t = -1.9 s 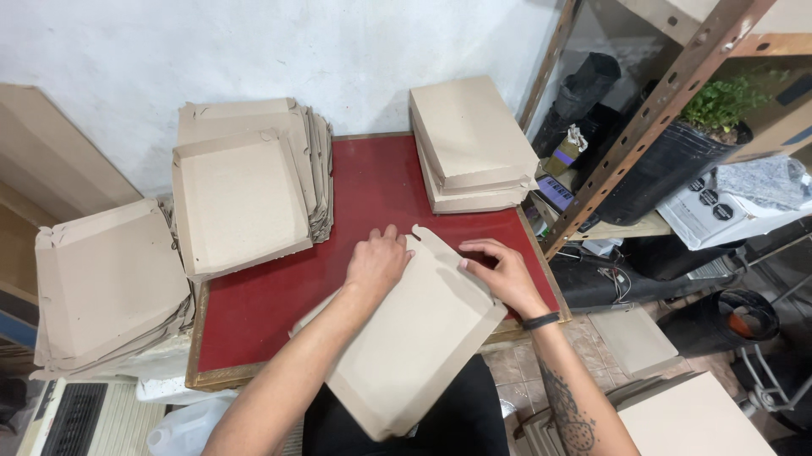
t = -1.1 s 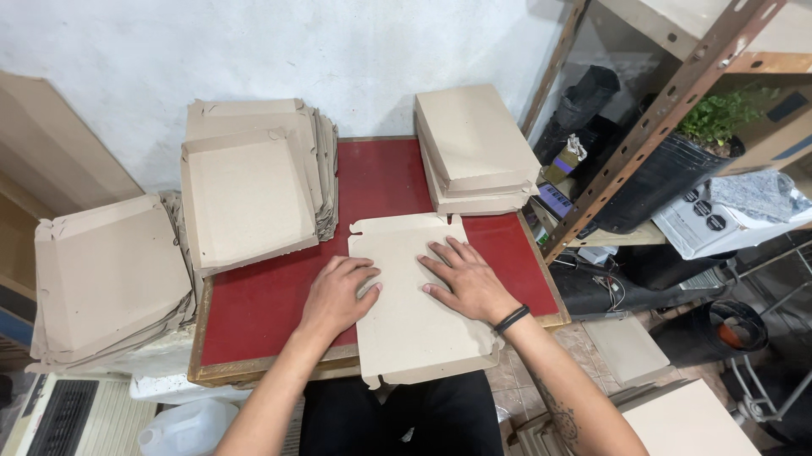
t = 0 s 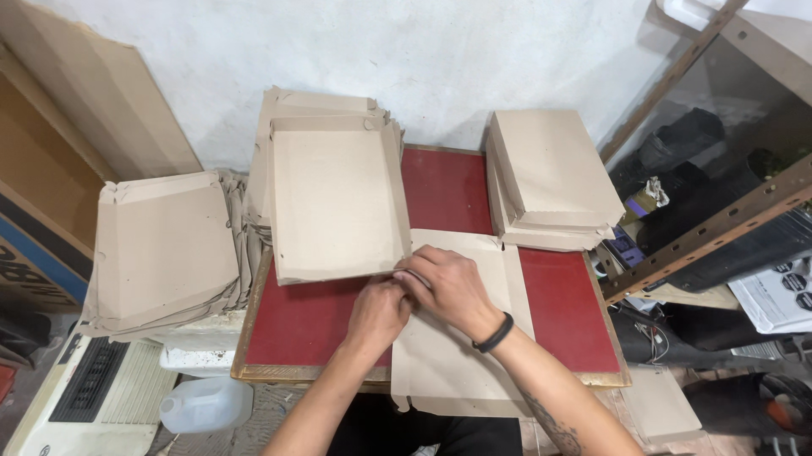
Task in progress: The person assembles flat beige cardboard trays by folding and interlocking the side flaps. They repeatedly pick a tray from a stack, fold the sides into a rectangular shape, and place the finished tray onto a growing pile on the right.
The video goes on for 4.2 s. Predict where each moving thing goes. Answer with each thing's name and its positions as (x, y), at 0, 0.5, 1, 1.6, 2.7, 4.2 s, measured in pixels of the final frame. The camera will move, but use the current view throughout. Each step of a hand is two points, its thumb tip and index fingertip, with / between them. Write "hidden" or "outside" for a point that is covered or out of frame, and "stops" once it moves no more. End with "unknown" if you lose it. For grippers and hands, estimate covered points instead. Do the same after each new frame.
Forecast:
beige cardboard tray blank: (459, 327) (459, 327) (517, 302) (516, 318) hidden hidden
beige cardboard tray blank: (339, 196) (462, 286) (465, 325) (467, 335) (431, 344) (431, 343)
left hand: (405, 299)/(407, 294) (375, 278)/(390, 267) (410, 294)/(408, 275) (410, 299)/(413, 282) (479, 279)/(476, 272) (486, 275)/(481, 265)
right hand: (399, 273)/(401, 269) (513, 381)/(510, 371) (513, 413)/(516, 409) (476, 297)/(471, 286) (464, 343)/(464, 315) (508, 278)/(507, 261)

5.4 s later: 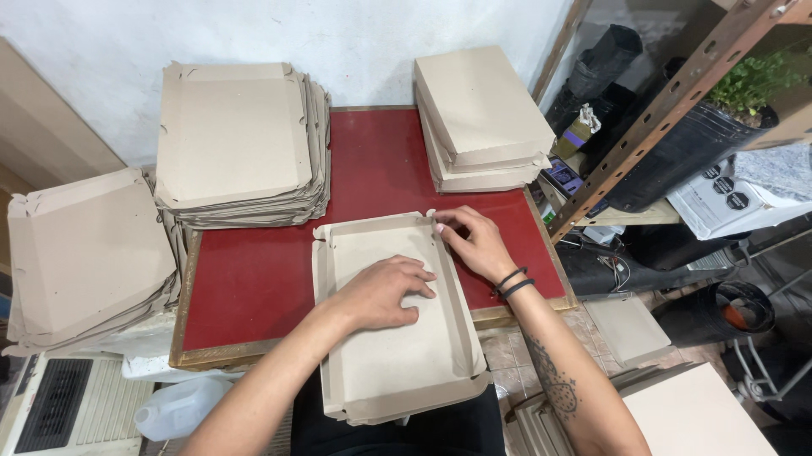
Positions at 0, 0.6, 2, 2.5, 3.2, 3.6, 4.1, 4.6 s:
beige cardboard tray blank: (397, 317) (398, 318) (380, 320) (372, 304) (372, 298) (373, 298) (382, 297) (398, 308)
left hand: (414, 313)/(430, 297) (414, 224)/(410, 217) (405, 298)/(415, 274) (413, 253)/(413, 245) (424, 237)/(421, 231) (424, 240)/(418, 233) (423, 235)/(417, 231) (359, 272)/(350, 242)
right hand: (438, 228)/(434, 215) (435, 226)/(430, 216) (464, 210)/(458, 201) (441, 231)/(436, 224) (442, 226)/(436, 219) (459, 233)/(450, 215) (446, 285)/(445, 260) (458, 272)/(442, 256)

